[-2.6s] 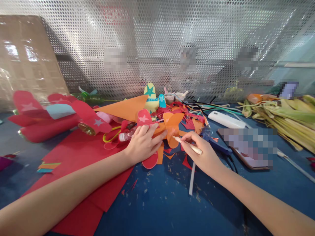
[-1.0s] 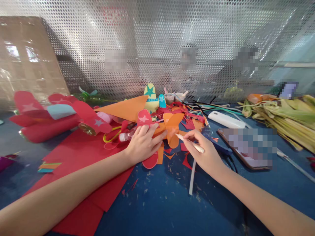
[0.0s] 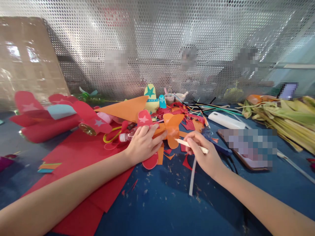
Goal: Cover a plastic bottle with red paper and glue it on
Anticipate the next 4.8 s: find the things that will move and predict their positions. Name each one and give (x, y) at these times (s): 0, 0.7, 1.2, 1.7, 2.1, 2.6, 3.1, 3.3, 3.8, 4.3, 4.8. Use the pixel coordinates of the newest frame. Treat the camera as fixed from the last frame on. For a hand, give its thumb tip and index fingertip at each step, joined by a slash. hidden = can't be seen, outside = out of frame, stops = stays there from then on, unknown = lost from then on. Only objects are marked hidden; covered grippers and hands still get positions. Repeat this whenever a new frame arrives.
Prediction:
right hand: (187, 139)/(187, 146) (183, 148)/(185, 148) (182, 147)/(184, 146) (183, 147)/(185, 147) (184, 142)/(187, 146) (186, 144)/(190, 147) (184, 143)/(187, 145) stops

